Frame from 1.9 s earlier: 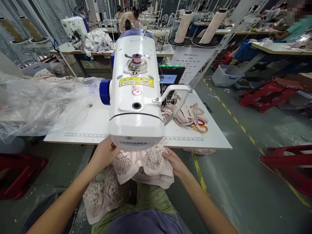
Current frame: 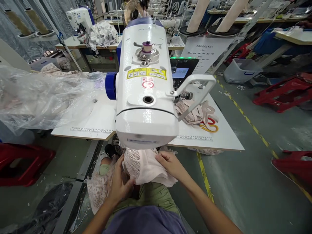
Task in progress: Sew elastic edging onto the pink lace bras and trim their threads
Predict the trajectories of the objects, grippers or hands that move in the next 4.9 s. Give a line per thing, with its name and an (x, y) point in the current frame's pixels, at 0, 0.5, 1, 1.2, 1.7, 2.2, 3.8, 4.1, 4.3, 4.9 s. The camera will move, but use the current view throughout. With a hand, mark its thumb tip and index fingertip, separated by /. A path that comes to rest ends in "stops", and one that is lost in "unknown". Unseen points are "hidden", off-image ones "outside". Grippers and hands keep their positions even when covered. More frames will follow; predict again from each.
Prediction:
pink lace bra: (144, 166) (147, 167) (162, 166) (152, 165) (152, 165) (169, 162) stops
pink lace bra: (100, 189) (100, 189) (100, 189) (91, 196) (106, 190) outside (145, 155) (140, 167) (141, 171) (160, 190)
left hand: (133, 176)/(124, 156) (126, 176)/(127, 161) (142, 180)/(148, 166) (116, 178)/(116, 170) (103, 209)/(100, 220) (139, 187)/(137, 191) (130, 148)/(129, 149) unknown
right hand: (156, 154)/(163, 164) (161, 162)/(168, 171) (196, 170)/(201, 171) (164, 165)/(167, 151) (150, 173)/(155, 159) outside/(144, 227) (144, 149)/(146, 146) (145, 178)/(139, 166) (151, 180)/(148, 180) (174, 192)/(172, 201)

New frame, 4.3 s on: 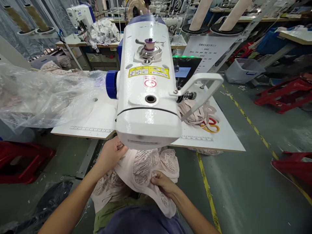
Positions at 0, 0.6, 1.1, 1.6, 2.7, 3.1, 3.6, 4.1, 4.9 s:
pink lace bra: (141, 172) (159, 183) (152, 195) (142, 166) (151, 157) (145, 160) (152, 161) (149, 183) (143, 164)
left hand: (125, 146)/(122, 150) (149, 189)/(153, 172) (146, 180)/(140, 189) (136, 151)/(124, 161) (126, 135)/(128, 145) (129, 144)/(125, 150) (126, 149)/(125, 148) (138, 161)/(134, 167) (129, 146)/(127, 151)
right hand: (151, 180)/(147, 180) (174, 193)/(172, 201) (154, 183)/(151, 181) (145, 155)/(149, 158) (150, 151)/(148, 139) (166, 155)/(153, 153) (175, 149)/(170, 148) (146, 161)/(157, 170) (143, 149)/(151, 156)

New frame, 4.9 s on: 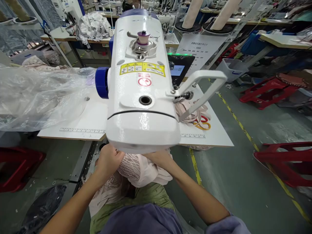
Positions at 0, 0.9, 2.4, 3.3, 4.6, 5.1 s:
pink lace bra: (139, 168) (143, 167) (142, 171) (169, 164) stops
pink lace bra: hidden (98, 190) (98, 192) (153, 221) (138, 171) (142, 175)
left hand: (124, 148)/(122, 153) (126, 179)/(125, 164) (98, 203)/(97, 213) (148, 195)/(136, 200) (122, 149)/(119, 156) (121, 149)/(118, 155)
right hand: (138, 150)/(146, 157) (157, 161)/(162, 168) (137, 179)/(140, 164) (163, 222)/(162, 198) (144, 165)/(136, 154) (157, 179)/(155, 181)

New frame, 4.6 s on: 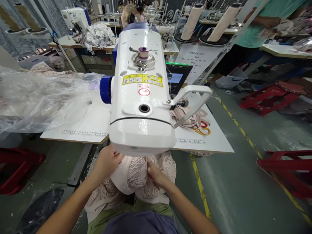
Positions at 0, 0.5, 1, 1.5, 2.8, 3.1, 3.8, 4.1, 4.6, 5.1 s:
pink lace bra: (138, 174) (142, 178) (142, 177) (146, 202) (138, 167) (135, 167) (142, 167) (148, 175) (138, 176) (138, 172)
left hand: (122, 152)/(120, 158) (122, 151)/(119, 157) outside/(173, 204) (143, 185)/(134, 194) (125, 138)/(116, 148) (124, 136)/(114, 146) (119, 147)/(119, 147) (157, 207)/(160, 187) (127, 152)/(125, 158) (123, 149)/(122, 154)
right hand: (144, 168)/(136, 157) (157, 183)/(155, 185) (163, 225)/(164, 233) (150, 188)/(146, 183) (143, 151)/(146, 152) (150, 155)/(143, 145) (164, 159)/(162, 158) (149, 195)/(148, 202) (140, 156)/(151, 164) (140, 153)/(145, 158)

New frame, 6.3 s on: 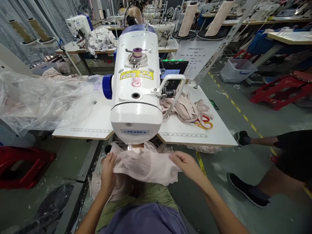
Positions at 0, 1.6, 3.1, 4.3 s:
pink lace bra: (144, 166) (157, 153) stops
pink lace bra: (100, 185) (147, 197) (139, 165) (145, 174)
left hand: (112, 167)/(117, 154) (135, 177)/(134, 183) (127, 145)/(123, 151) (163, 211)/(160, 189)
right hand: (169, 155)/(177, 163) (155, 223)/(161, 218) (143, 154)/(142, 141) (153, 199)/(157, 210)

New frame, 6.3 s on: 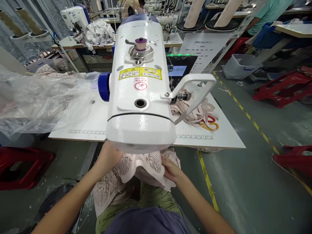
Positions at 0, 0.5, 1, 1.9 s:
pink lace bra: (140, 165) (148, 163) (147, 187) (140, 170)
left hand: (128, 145)/(119, 152) (121, 149)/(122, 144) (140, 169)/(133, 178) (124, 148)/(125, 146)
right hand: (159, 160)/(152, 154) (178, 153)/(174, 150) (145, 168)/(145, 176) (146, 152)/(155, 158)

